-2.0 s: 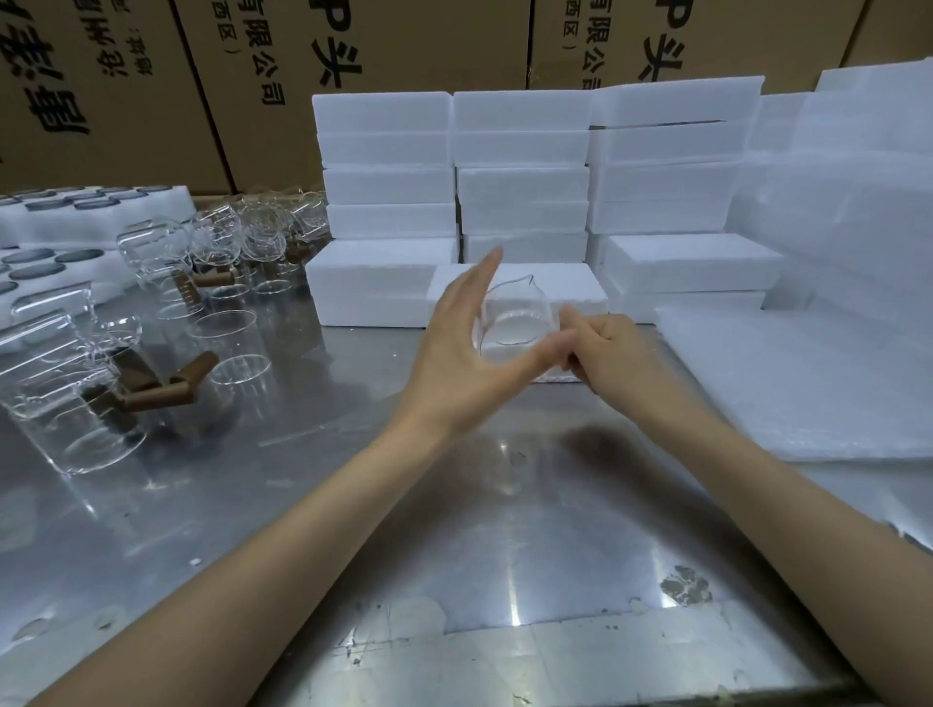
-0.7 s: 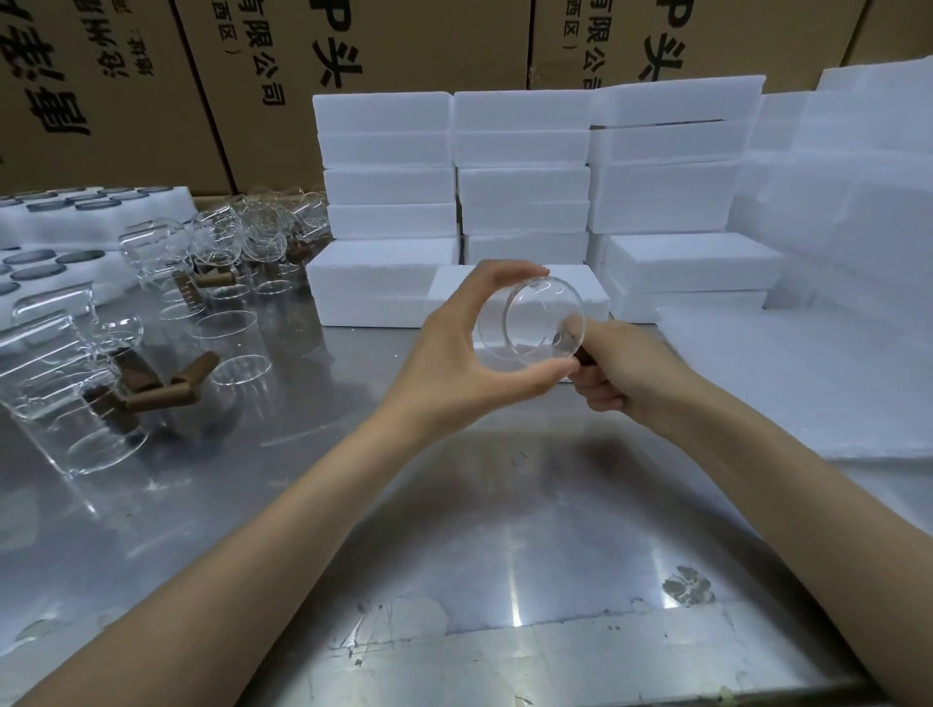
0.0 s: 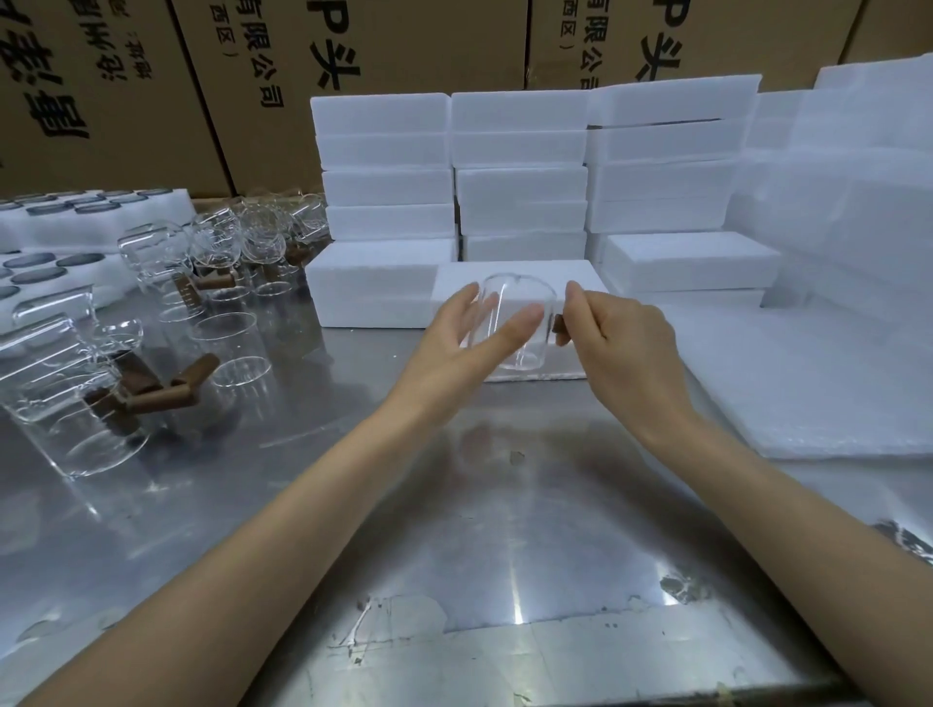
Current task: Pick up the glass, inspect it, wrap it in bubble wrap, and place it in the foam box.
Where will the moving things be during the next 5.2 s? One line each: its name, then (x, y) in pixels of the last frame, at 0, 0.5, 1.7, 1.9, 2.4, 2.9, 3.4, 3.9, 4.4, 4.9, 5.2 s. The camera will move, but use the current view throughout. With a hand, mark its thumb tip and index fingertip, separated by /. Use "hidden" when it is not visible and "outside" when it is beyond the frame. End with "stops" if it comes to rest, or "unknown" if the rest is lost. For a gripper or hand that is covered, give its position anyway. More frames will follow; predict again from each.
glass cup with wooden handle: (515, 321) (501, 345) (499, 298) (506, 287) (526, 270) (526, 289) (530, 276) (523, 284) (520, 271) (508, 286) (520, 314)
white foam box lid: (525, 289) (541, 272) (537, 267) (528, 266) stops
left hand: (554, 311)/(493, 276) (542, 312)/(505, 293) (428, 242)/(467, 249) (476, 253)/(491, 252) (528, 328)/(492, 252) (536, 325)/(495, 242) (531, 316)/(487, 242) (514, 320)/(494, 224) (525, 321)/(475, 238) (499, 325)/(474, 249) (494, 349)/(498, 269)
right hand: (572, 280)/(557, 342) (548, 284)/(560, 324) (513, 308)/(508, 305) (532, 292)/(516, 298) (565, 276)/(510, 311) (520, 297)/(542, 290) (566, 268)/(511, 307) (524, 297)/(528, 299) (561, 265)/(485, 313) (612, 229)/(568, 261) (565, 278)/(561, 305)

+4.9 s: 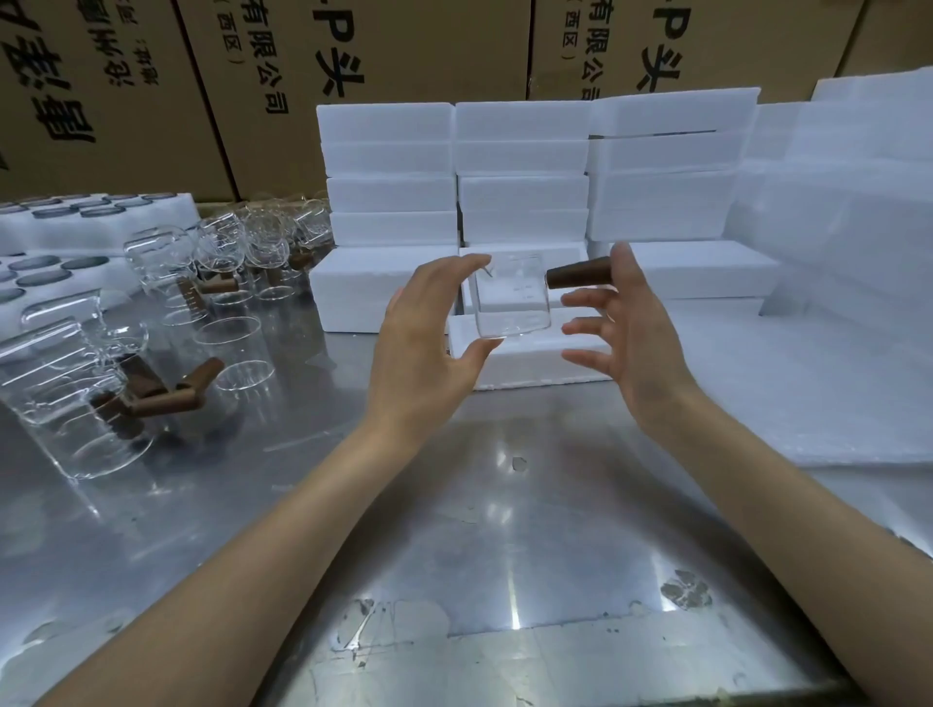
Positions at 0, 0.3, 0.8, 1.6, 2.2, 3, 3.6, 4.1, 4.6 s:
glass cup with wooden handle: (512, 294) (524, 322) (534, 373) stops
bubble wrap bag: (805, 385) (805, 385) (805, 385) (827, 381) (662, 290) (462, 279) (485, 350) (519, 339) (503, 232)
left hand: (502, 332)/(478, 257) (496, 355)/(501, 277) (527, 408)/(517, 337) (501, 344)/(502, 317) (542, 323)/(541, 301) (379, 251)/(374, 222) (457, 261)/(423, 264) (491, 331)/(494, 337) (411, 248)/(435, 224)
right hand: (614, 239)/(570, 269) (567, 286)/(563, 313) (567, 349)/(561, 360) (698, 352)/(706, 350) (614, 261)/(610, 265) (579, 254)/(567, 386) (517, 318)/(544, 356) (524, 309)/(548, 348) (587, 317)/(590, 340)

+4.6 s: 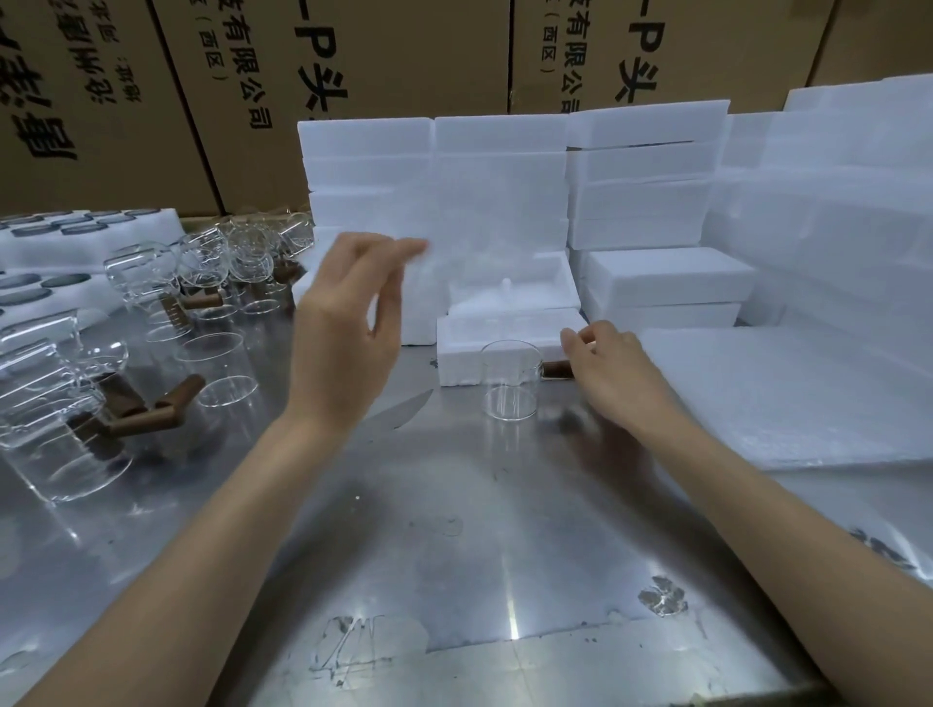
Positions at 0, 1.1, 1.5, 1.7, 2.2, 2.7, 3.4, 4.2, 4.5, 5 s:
glass cup with wooden handle: (510, 380) (477, 338) (463, 367) (453, 393) (489, 337) (491, 307) (480, 340) (499, 342) (488, 358) (426, 357)
bubble wrap bag: (459, 255) (467, 333) (458, 355) (453, 386) (460, 284) (475, 289) (537, 383) (536, 372) (532, 388) (477, 341)
left hand: (387, 263)/(411, 239) (456, 353)/(457, 355) (430, 301)/(435, 318) (452, 306)/(451, 323) (537, 336)/(535, 321) (488, 349)/(522, 317) (390, 282)/(461, 304) (476, 384)/(454, 270) (492, 392)/(476, 305) (458, 366)/(423, 352)
right hand: (566, 326)/(570, 348) (530, 311)/(544, 326) (508, 352)/(522, 348) (488, 369)/(504, 365) (513, 330)/(505, 298) (544, 318)/(529, 302) (520, 330)/(509, 336) (541, 346)/(521, 336) (529, 354)/(506, 349) (532, 284)/(508, 309)

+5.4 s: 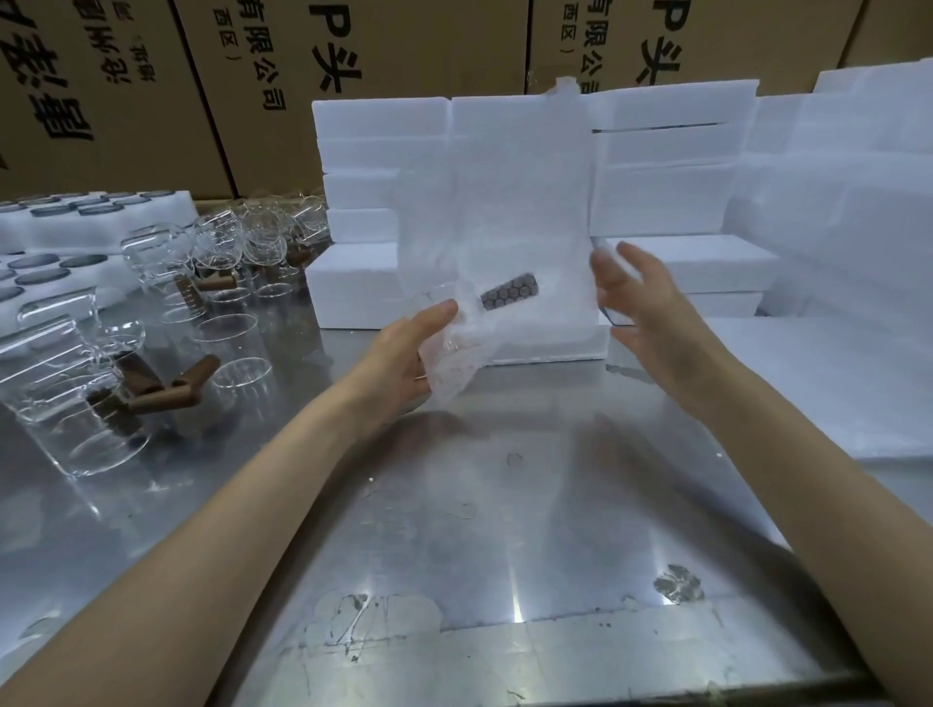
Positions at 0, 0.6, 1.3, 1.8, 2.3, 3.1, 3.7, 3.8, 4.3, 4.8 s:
glass cup with wooden handle: (452, 329) (500, 379) (495, 379) (497, 382) (503, 381) (508, 389) (503, 386) (499, 385) (504, 387) (539, 288)
bubble wrap bag: (493, 255) (538, 329) (487, 349) (497, 363) (506, 375) (508, 386) (513, 383) (510, 382) (513, 384) (546, 287)
white foam box base: (531, 332) (531, 332) (531, 332) (531, 332) (531, 332) (531, 332) (531, 332) (531, 332) (530, 327) (554, 360)
left hand: (457, 315)/(465, 315) (515, 388)/(518, 361) (509, 374)/(527, 346) (515, 354)/(489, 318) (525, 383)/(486, 391) (536, 387)/(500, 402) (504, 357)/(512, 370) (488, 331)/(507, 363) (450, 364)/(469, 320) (499, 362)/(497, 363)
right hand: (588, 258)/(605, 244) (585, 304)/(567, 291) (529, 378)/(500, 365) (513, 382)/(542, 403) (517, 386)/(489, 333) (521, 402)/(490, 340) (532, 338)/(538, 357) (531, 345)/(540, 370) (538, 389)/(541, 383) (579, 292)/(584, 290)

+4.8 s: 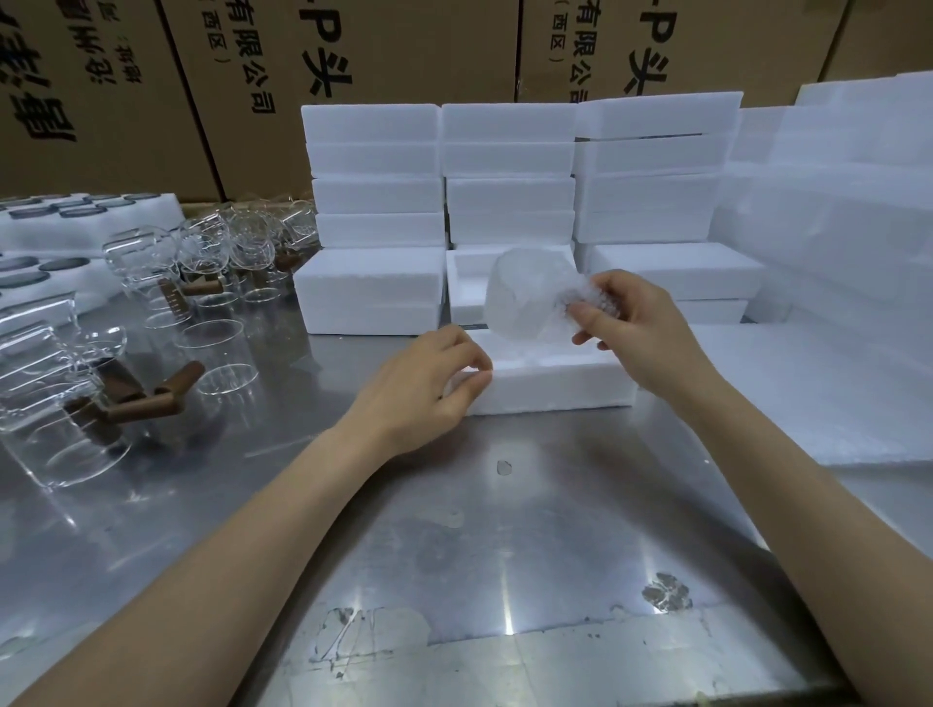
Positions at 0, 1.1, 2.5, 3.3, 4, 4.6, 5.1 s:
glass cup with wooden handle: (528, 296) (509, 351) (496, 338) (496, 338) (496, 338) (496, 338) hidden
bubble wrap bag: (535, 296) (513, 349) (505, 337) (505, 337) (505, 337) (505, 337) hidden
white foam box lid: (507, 283) (507, 283) (526, 282) (519, 281) (521, 283) (522, 271) (517, 315)
left hand: (488, 370)/(486, 371) (508, 395)/(493, 315) (495, 396)/(483, 303) (496, 396)/(486, 303) (496, 397)/(486, 307) (475, 354)/(434, 296) (482, 349)/(462, 296)
right hand: (568, 300)/(573, 298) (544, 336)/(533, 345) (571, 303)/(557, 301) (555, 300)/(556, 313) (546, 288)/(540, 240) (609, 282)/(586, 246) (572, 341)/(554, 299)

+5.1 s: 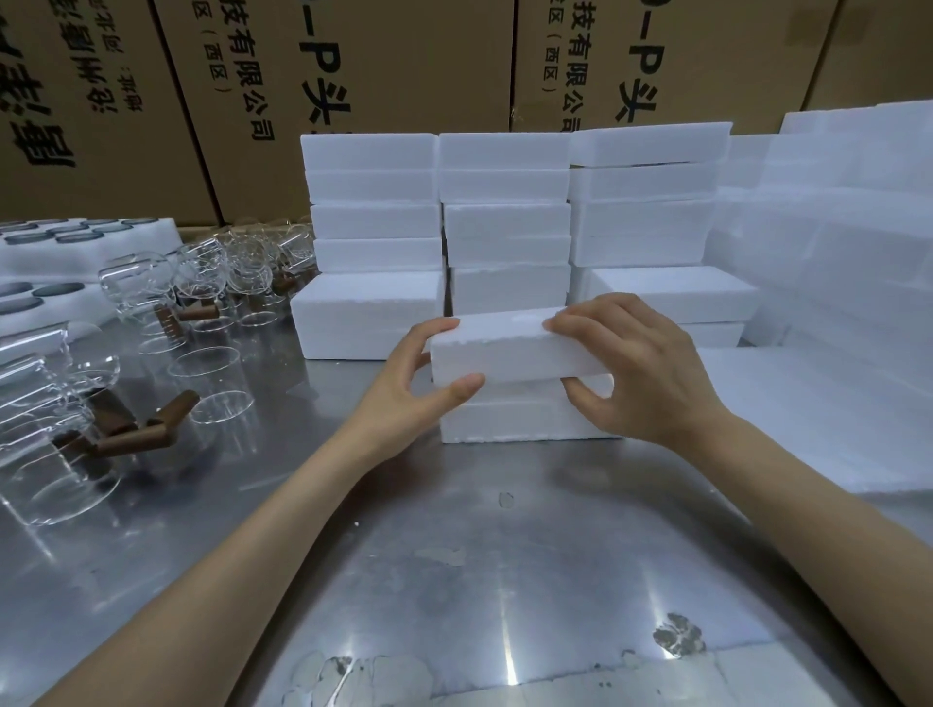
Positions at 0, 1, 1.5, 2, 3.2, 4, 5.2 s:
white foam box lid: (522, 347) (536, 358) (535, 359) (535, 358) (563, 285) (681, 220) (685, 226)
white foam box base: (528, 410) (537, 415) (535, 416) (535, 415) (573, 345) (683, 263) (680, 270)
left hand: (485, 377)/(463, 323) (441, 327)/(436, 295) (449, 338)/(454, 331) (451, 326)/(460, 341) (518, 282)/(520, 305) (645, 299)/(632, 280) (570, 342)/(536, 291)
right hand: (574, 368)/(556, 325) (604, 304)/(583, 291) (583, 332)/(569, 313) (590, 331)/(572, 310) (624, 278)/(632, 293) (747, 190)/(746, 216) (705, 245)/(781, 246)

